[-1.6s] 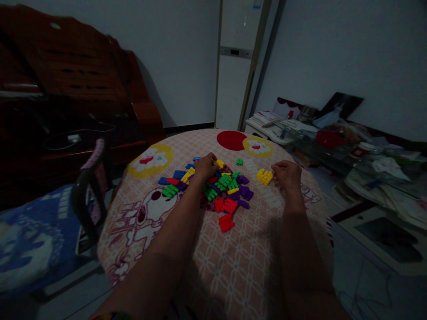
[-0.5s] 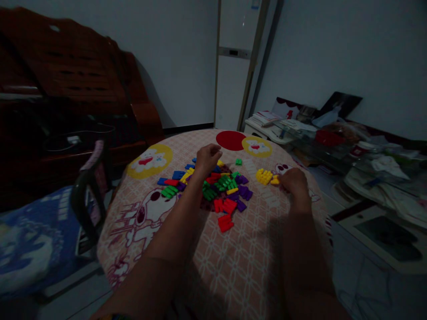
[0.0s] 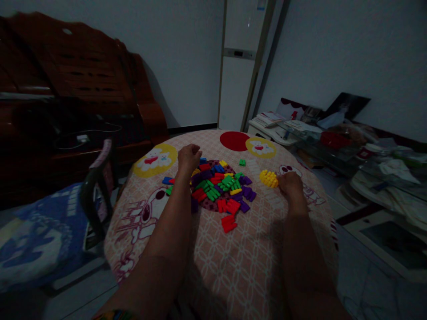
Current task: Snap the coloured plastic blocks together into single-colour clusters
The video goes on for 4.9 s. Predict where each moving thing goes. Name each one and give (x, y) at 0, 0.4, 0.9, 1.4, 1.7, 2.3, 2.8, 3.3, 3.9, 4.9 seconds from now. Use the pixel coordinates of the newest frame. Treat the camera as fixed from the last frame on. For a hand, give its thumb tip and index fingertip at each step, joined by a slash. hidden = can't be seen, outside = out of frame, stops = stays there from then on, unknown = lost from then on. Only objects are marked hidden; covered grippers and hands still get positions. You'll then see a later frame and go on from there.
yellow block: hidden hidden hidden (201, 167) (221, 158) (262, 174) (268, 178) hidden hidden hidden
yellow block: (189, 177) (189, 177) (189, 177) (189, 177) (189, 177) (189, 177) hidden hidden (213, 165) (279, 185)
left hand: (200, 153)/(200, 149) (203, 172)/(206, 171) (194, 174)/(197, 168) (202, 173)/(202, 167) (220, 165)/(221, 159) (239, 172)/(244, 162) (190, 176)/(192, 173) (189, 181)/(197, 174) (212, 165)/(213, 160) (241, 161)/(240, 157)

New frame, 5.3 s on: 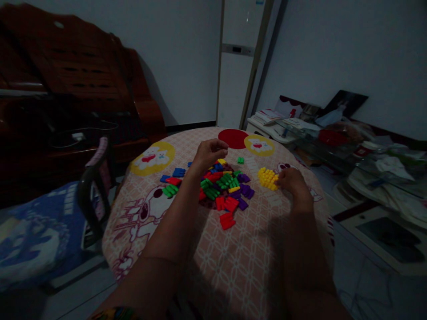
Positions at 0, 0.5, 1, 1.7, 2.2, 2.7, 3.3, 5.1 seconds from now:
yellow block: hidden (210, 167) (233, 161) (281, 180) (277, 182) hidden hidden hidden
yellow block: (227, 173) (227, 173) hidden hidden hidden (235, 167) (261, 174) hidden
left hand: (227, 153)/(226, 150) (208, 162)/(209, 159) (233, 162)/(232, 157) (241, 158)/(242, 154) (224, 155)/(227, 153) (233, 165)/(233, 165) (257, 177)/(258, 176) (257, 188)/(258, 182)
right hand: (277, 183)/(278, 183) (275, 178)/(279, 185) (262, 168)/(263, 168) (285, 176)/(285, 180) (283, 173)/(282, 179) unknown

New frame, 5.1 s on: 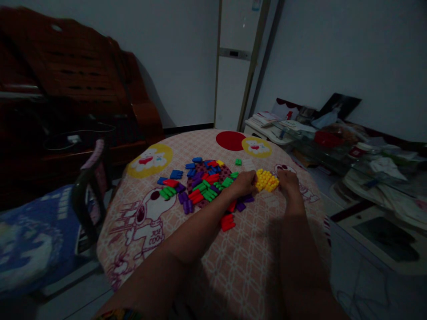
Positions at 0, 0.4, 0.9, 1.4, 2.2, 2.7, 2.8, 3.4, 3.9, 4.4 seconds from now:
yellow block: (220, 164) (220, 164) (237, 168) (255, 174) (258, 177) hidden hidden hidden hidden hidden
yellow block: (232, 191) (232, 191) (232, 191) hidden hidden hidden hidden (232, 191) (247, 171) (256, 177)
left hand: (255, 190)/(256, 183) (247, 178)/(250, 172) (222, 167)/(222, 166) (250, 178)/(257, 168) (255, 184)/(260, 176) (257, 196)/(257, 198) (257, 195)/(257, 198) (228, 187)/(233, 188) (243, 175)/(243, 173) (252, 183)/(255, 176)

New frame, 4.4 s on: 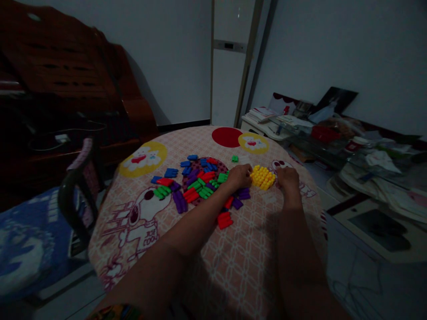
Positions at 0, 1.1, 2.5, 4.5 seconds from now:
left hand: (249, 180)/(251, 173) (248, 179)/(252, 170) (225, 183)/(226, 178) (225, 166)/(227, 163)
right hand: (278, 168)/(274, 176) (274, 167)/(269, 176) (238, 173)/(236, 168) unknown

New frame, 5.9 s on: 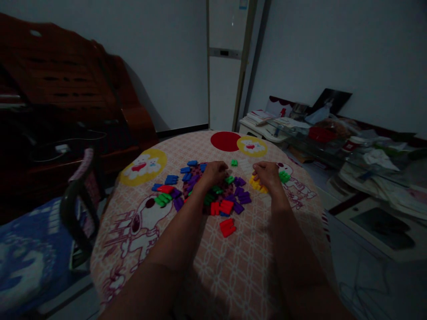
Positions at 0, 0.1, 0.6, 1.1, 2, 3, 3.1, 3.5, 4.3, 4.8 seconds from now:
green block: (230, 180) (231, 179) (241, 172) hidden hidden hidden hidden hidden hidden hidden
green block: hidden hidden hidden hidden hidden (236, 167) (251, 159) (298, 174) (292, 178) (292, 179)
left hand: (226, 174)/(229, 171) (227, 179)/(231, 174) (238, 175)/(239, 170) (220, 189)/(224, 183) (217, 195)/(220, 184) (237, 161)/(233, 165) (238, 160)/(234, 162) (229, 160)/(227, 160) (207, 170)/(209, 168) (202, 177)/(204, 175)
right hand: (253, 167)/(251, 170) (254, 167)/(252, 170) (244, 172)/(243, 176) unknown

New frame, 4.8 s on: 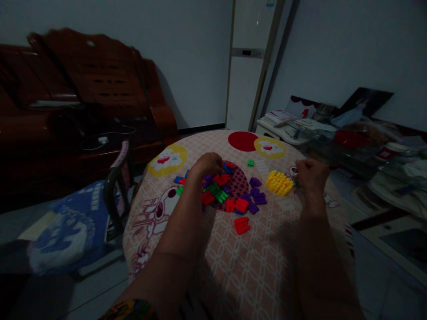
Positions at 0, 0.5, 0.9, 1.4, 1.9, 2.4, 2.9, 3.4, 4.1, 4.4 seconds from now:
green block: hidden hidden (232, 168) (234, 174) (236, 179) (234, 173) (247, 169) (311, 185) (309, 184) hidden
green block: hidden hidden hidden (230, 160) (224, 165) (228, 167) (232, 179) (233, 176) (245, 176) (252, 177)
red block: (222, 180) (227, 180) (231, 181) (238, 186) (242, 184) (245, 180) hidden hidden hidden hidden
left hand: (220, 173)/(221, 171) (211, 184)/(215, 182) (233, 172)/(231, 168) (233, 164)/(228, 162) (233, 165)/(229, 164) (239, 171)/(234, 172) (243, 167)/(240, 174) (240, 168)/(241, 170) (247, 176)/(248, 170) (252, 178)/(253, 167)
right hand: (298, 163)/(295, 167) (298, 158)/(296, 162) (262, 167)/(263, 172) (237, 183)/(243, 190) (240, 180)/(243, 185) (241, 174)/(246, 182) (247, 166)/(251, 172) (317, 182)/(319, 187) (311, 177)/(311, 184) (256, 175)/(259, 182)

